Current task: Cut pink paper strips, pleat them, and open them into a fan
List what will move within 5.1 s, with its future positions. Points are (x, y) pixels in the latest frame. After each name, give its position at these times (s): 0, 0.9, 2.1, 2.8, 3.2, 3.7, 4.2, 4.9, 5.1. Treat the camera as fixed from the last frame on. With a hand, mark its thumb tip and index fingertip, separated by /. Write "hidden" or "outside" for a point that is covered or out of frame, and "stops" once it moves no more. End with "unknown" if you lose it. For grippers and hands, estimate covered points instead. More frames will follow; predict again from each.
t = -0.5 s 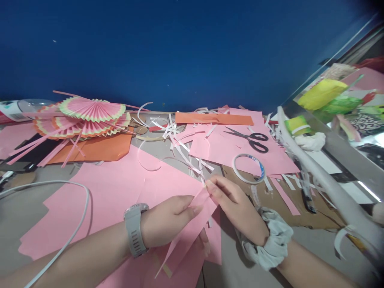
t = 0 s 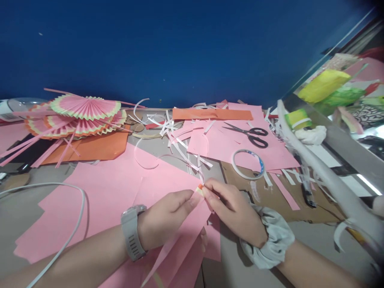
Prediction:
folded pink paper strip with orange and yellow trim: (183, 234) (184, 239) (190, 240) (190, 239) (187, 239) (185, 239) (183, 237) (190, 229) (188, 229)
left hand: (201, 193)/(203, 212) (195, 193)/(196, 207) (194, 200)/(196, 214) (199, 204)/(194, 217) (198, 201)/(190, 213) (198, 199)/(191, 212) (197, 197)/(196, 211) (201, 201)/(187, 212) (202, 198)/(190, 212)
right hand: (203, 188)/(213, 203) (199, 196)/(213, 208) (199, 208)/(217, 213) (204, 193)/(214, 206) (203, 189)/(211, 203) (201, 189)/(210, 202) (200, 193)/(216, 202) (202, 187)/(210, 199) (200, 186)/(209, 199)

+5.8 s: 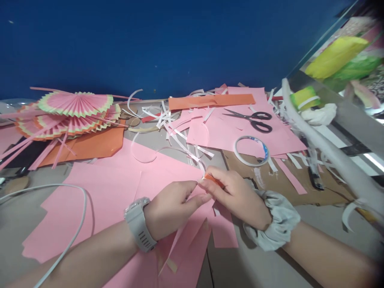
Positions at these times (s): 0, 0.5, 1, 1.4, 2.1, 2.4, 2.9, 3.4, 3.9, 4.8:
folded pink paper strip with orange and yellow trim: (192, 221) (188, 218) (194, 203) (193, 205) (201, 198) (210, 192) (218, 186) (213, 185) (218, 194) (228, 179)
left hand: (209, 193)/(200, 204) (206, 193)/(200, 204) (204, 192)/(203, 209) (203, 191)/(201, 218) (206, 195)/(208, 215) (206, 198)/(210, 219) (205, 199)/(200, 220) (205, 196)/(210, 225) (203, 192)/(207, 227) (202, 192)/(206, 217)
right hand: (200, 180)/(213, 191) (198, 186)/(213, 192) (210, 172)/(218, 182) (208, 170)/(219, 182) (208, 177)/(217, 195) (206, 182)/(213, 201) (203, 183)/(211, 198) (203, 179)/(210, 200) (203, 186)/(210, 202) (211, 178)/(212, 198)

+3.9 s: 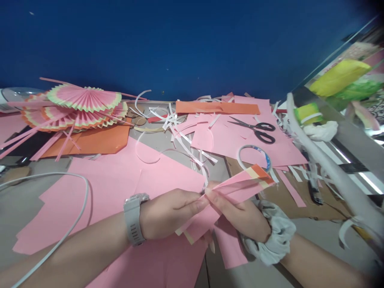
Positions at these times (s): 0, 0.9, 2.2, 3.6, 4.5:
folded pink paper strip with orange and yellow trim: (222, 200) (234, 186) (252, 186) (225, 182) (225, 182)
left hand: (208, 197)/(208, 233) (207, 197)/(209, 223) (206, 188)/(203, 198) (206, 197)/(194, 210) (207, 199)/(192, 209)
right hand: (208, 191)/(213, 208) (217, 184)/(216, 204) (222, 177)/(222, 194) (238, 158)/(233, 163) (255, 146)/(249, 156)

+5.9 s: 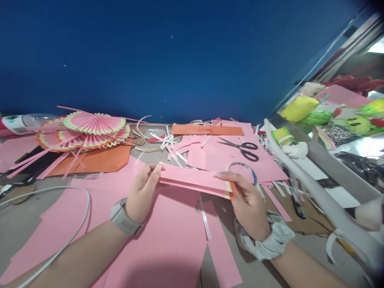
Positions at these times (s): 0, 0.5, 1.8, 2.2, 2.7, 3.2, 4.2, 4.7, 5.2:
folded pink paper strip with orange and yellow trim: (196, 181) (197, 175) (203, 199) (205, 206) (193, 195) (181, 192) (176, 187) (175, 186) (172, 184)
left hand: (162, 167)/(165, 168) (173, 175)/(160, 156) (180, 191)/(175, 196) (176, 196)/(177, 198) (181, 195)/(190, 176) (186, 186)/(190, 182) (177, 177)/(185, 180) (187, 185)/(190, 186) (179, 179)/(182, 178)
right hand: (228, 183)/(219, 178) (215, 180)/(215, 182) (220, 212)/(197, 199) (228, 212)/(209, 208) (210, 230)/(202, 231) (193, 208)/(191, 190) (195, 195)/(192, 204) (196, 194)/(189, 204) (196, 196)/(194, 208)

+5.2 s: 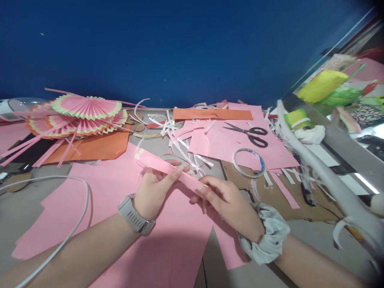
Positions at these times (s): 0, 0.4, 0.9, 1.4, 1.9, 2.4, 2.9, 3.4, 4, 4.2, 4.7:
folded pink paper strip with orange and yellow trim: (173, 171) (180, 172) (181, 172) (214, 228) (221, 246) (220, 257) (218, 251) (221, 245) (216, 233) (215, 230) (209, 222)
left hand: (180, 167)/(184, 165) (165, 154)/(176, 158) (157, 149)/(162, 152) (195, 185)/(185, 200) (208, 208)/(194, 221) (213, 218)/(198, 223) (208, 206)/(197, 221) (201, 196)/(194, 213) (193, 185)/(189, 203) (194, 183)/(190, 202) (189, 178)/(187, 192)
right hand: (198, 184)/(196, 196) (203, 179)/(200, 190) (205, 182)/(207, 195) (200, 212)/(205, 216) (204, 203)/(214, 219) (202, 200)/(219, 215) (204, 198)/(219, 212) (201, 194)/(219, 208) (195, 201)/(215, 209) (195, 200)/(217, 207) (194, 197)/(216, 208)

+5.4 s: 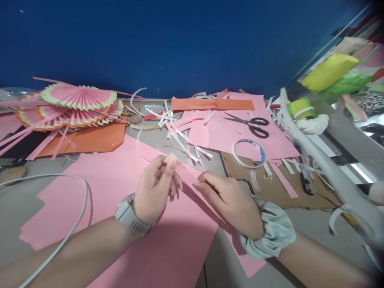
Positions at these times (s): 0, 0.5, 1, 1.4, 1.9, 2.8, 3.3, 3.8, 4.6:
folded pink paper strip with orange and yellow trim: (199, 186) (200, 186) (194, 181) (191, 182) (193, 186) (181, 179) (179, 176) (179, 172) (160, 181)
left hand: (177, 160)/(175, 172) (196, 174)/(191, 193) (190, 169)/(189, 200) (193, 177)/(194, 189) (167, 154)/(175, 165) (182, 167)/(192, 177) (179, 162)/(189, 174) (176, 159)/(185, 170) (191, 184)/(190, 204)
right hand: (196, 182)/(204, 193) (198, 184)/(205, 194) (196, 182)/(205, 196) (195, 188)/(206, 201) (197, 187)/(207, 200) (201, 183)/(210, 200) (202, 178)/(207, 192) (204, 176)/(210, 192) (197, 193)/(209, 206)

